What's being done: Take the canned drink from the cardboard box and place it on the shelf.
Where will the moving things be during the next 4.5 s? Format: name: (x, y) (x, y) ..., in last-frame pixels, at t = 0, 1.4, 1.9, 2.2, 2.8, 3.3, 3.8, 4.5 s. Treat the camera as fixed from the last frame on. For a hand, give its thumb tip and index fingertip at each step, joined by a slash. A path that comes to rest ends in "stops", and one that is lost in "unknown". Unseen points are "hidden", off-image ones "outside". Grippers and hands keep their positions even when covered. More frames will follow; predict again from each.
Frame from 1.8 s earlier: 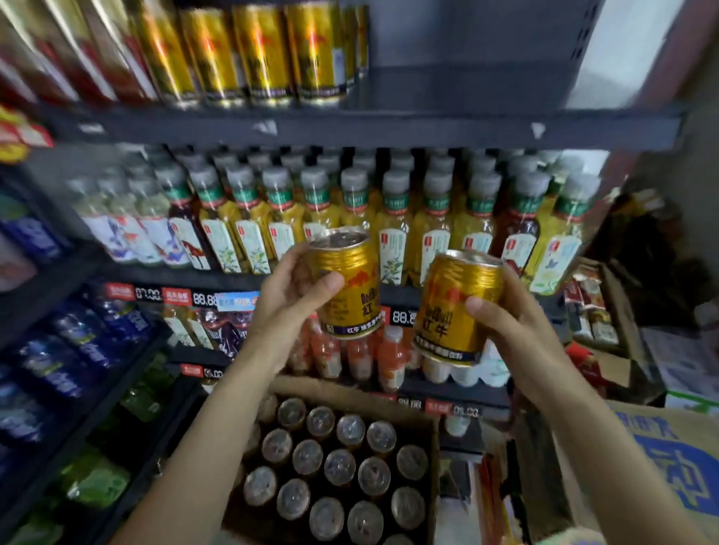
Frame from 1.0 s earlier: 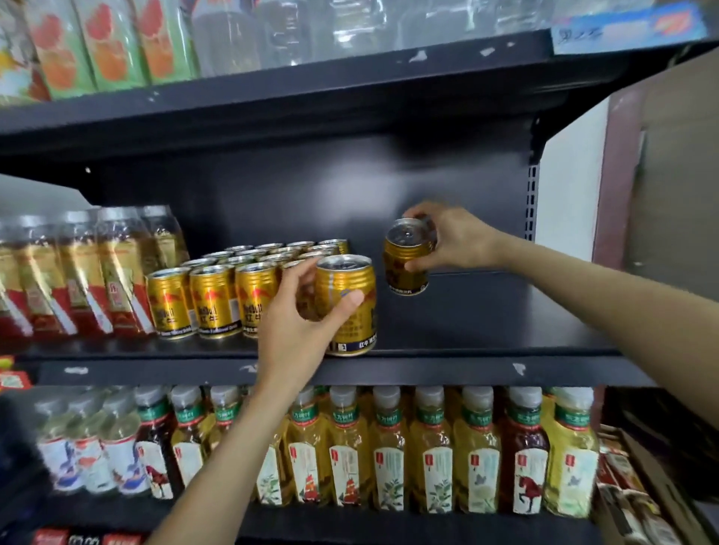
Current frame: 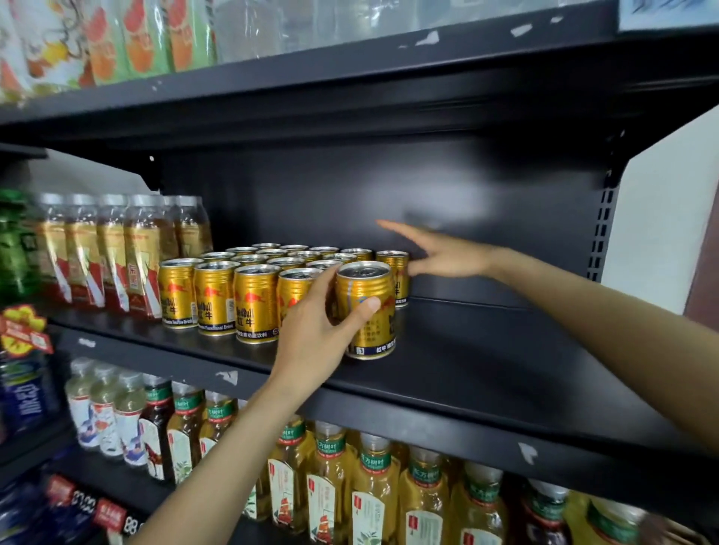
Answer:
gold Red Bull can: (366, 310) (384, 289) (378, 288) (380, 291) (380, 291) hidden hidden hidden
left hand: (380, 297)/(347, 257) (333, 302)/(329, 273) (342, 282)/(341, 252) (296, 315)/(309, 291) outside outside outside outside
right hand: (404, 271)/(377, 223) (378, 311)/(401, 245) (367, 291)/(397, 224) (342, 307)/(353, 264) outside outside outside outside

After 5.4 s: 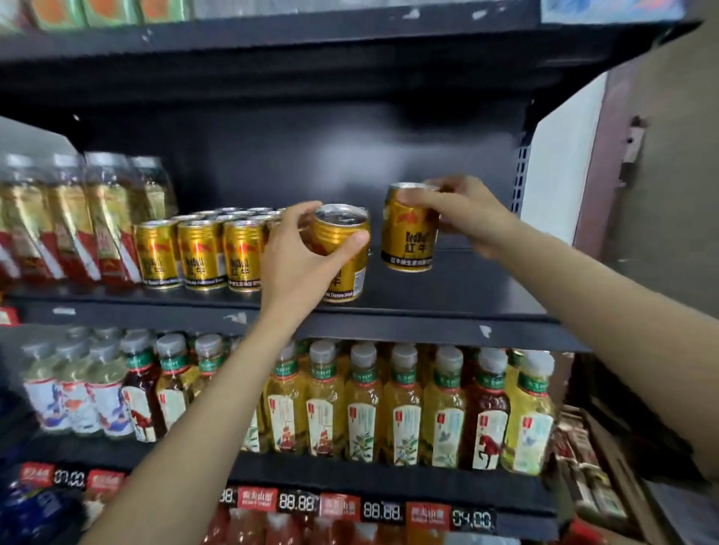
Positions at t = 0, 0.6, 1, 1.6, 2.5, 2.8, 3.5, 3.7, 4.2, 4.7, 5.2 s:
gold Red Bull can: (340, 253) (360, 257) (366, 255) (339, 257) stops
gold Red Bull can: (410, 227) (377, 245) (381, 245) hidden hidden hidden hidden hidden hidden hidden hidden
gold Red Bull can: outside outside outside outside outside outside outside outside outside (254, 423) (362, 252)
gold Red Bull can: outside outside outside outside outside outside outside outside outside (393, 468) (449, 218)
left hand: (363, 231)/(324, 200) (382, 235)/(335, 213) (378, 232)/(332, 198) (298, 268)/(271, 212) (240, 491)/(249, 480) outside outside outside outside (255, 409)/(272, 358) (375, 226)/(354, 214)
right hand: (395, 194)/(402, 200) (358, 207)/(363, 215) (374, 237)/(385, 197) (326, 280)/(344, 208) outside/(310, 525) outside outside outside outside (397, 494)/(399, 394) (441, 208)/(446, 186)

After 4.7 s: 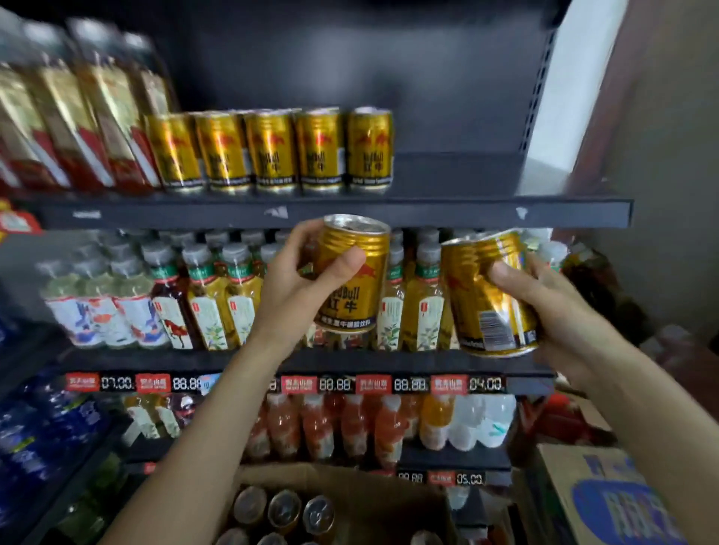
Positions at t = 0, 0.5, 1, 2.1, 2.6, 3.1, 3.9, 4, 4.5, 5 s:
gold Red Bull can: (351, 274) (426, 120) (453, 138) (446, 133) (410, 141) (403, 141) (420, 128) stops
gold Red Bull can: (490, 292) (500, 92) (441, 126) (424, 104) (424, 104) (424, 104) (424, 104) hidden hidden hidden
left hand: (358, 255)/(343, 229) (443, 88)/(407, 86) (480, 112)/(428, 109) (449, 117)/(433, 80) (411, 110)/(384, 96) (406, 113)/(384, 92) (411, 102)/(403, 71) (404, 131)/(401, 102) (314, 484)/(318, 465) outside
right hand: (514, 296)/(468, 253) (491, 82)/(492, 60) (438, 127)/(424, 89) (431, 143)/(433, 108) (405, 142)/(406, 110) (402, 142)/(422, 87) (434, 123)/(443, 73) (441, 157)/(438, 105) (411, 511)/(405, 484) outside

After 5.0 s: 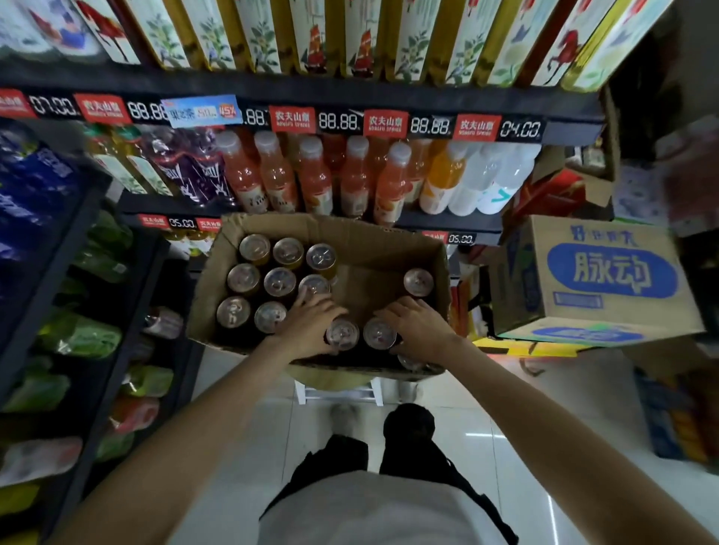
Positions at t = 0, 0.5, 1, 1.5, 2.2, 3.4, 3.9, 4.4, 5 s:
gold Red Bull can: (342, 334) (346, 323) (395, 141) hidden outside outside outside outside hidden
gold Red Bull can: (380, 333) (384, 305) (492, 162) hidden outside outside outside outside outside
left hand: (340, 350)/(345, 307) (345, 345)/(350, 305) (403, 136)/(391, 101) unknown
right hand: (389, 347)/(376, 307) (381, 324)/(383, 281) (508, 141)/(492, 128) unknown

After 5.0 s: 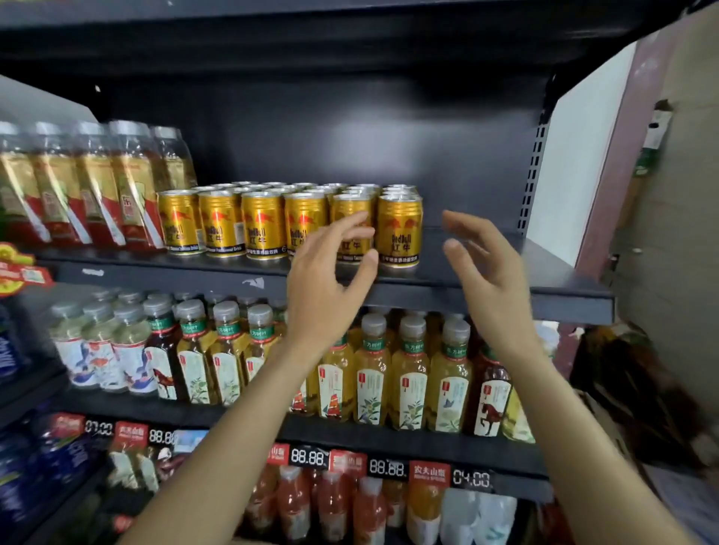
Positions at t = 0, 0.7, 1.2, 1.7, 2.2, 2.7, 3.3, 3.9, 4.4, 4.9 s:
gold Red Bull can: hidden outside outside outside (282, 470) (457, 265) (458, 210) (450, 211) (418, 199) (418, 199)
gold Red Bull can: outside outside outside outside (332, 538) (587, 308) (542, 201) (517, 204) (455, 215) (438, 217)
left hand: (376, 245)/(367, 207) outside outside outside (277, 462)/(289, 425) (500, 238)/(456, 206) (492, 185)/(450, 178) (473, 187)/(449, 157) (441, 215)/(429, 205) (431, 223)/(414, 196)
right hand: (449, 241)/(442, 213) outside outside outside (352, 523)/(363, 464) (584, 284)/(562, 273) (536, 185)/(539, 162) (514, 191)/(515, 170) (451, 211)/(449, 194) (436, 234)/(436, 194)

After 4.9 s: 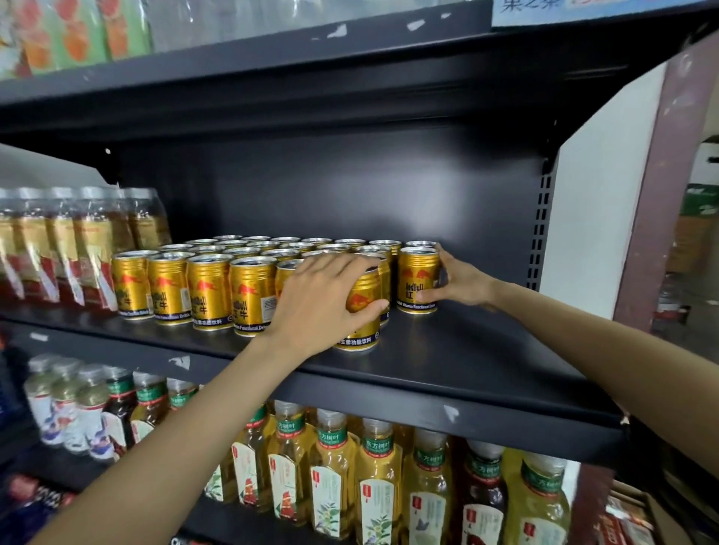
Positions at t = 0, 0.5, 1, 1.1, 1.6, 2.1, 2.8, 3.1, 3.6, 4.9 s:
gold Red Bull can: outside outside outside outside outside outside outside (348, 448) (438, 299) (412, 260)
gold Red Bull can: outside outside outside outside outside outside outside (480, 484) (543, 325) (407, 313)
left hand: (385, 297)/(372, 262) (374, 290)/(367, 244) outside/(195, 543) outside outside outside outside/(253, 497) (392, 454)/(375, 348) (464, 285)/(441, 238) (405, 342)/(392, 253)
right hand: (413, 301)/(419, 252) (423, 283)/(435, 235) outside outside outside outside outside (482, 469)/(503, 381) (551, 298)/(560, 270) (412, 321)/(454, 245)

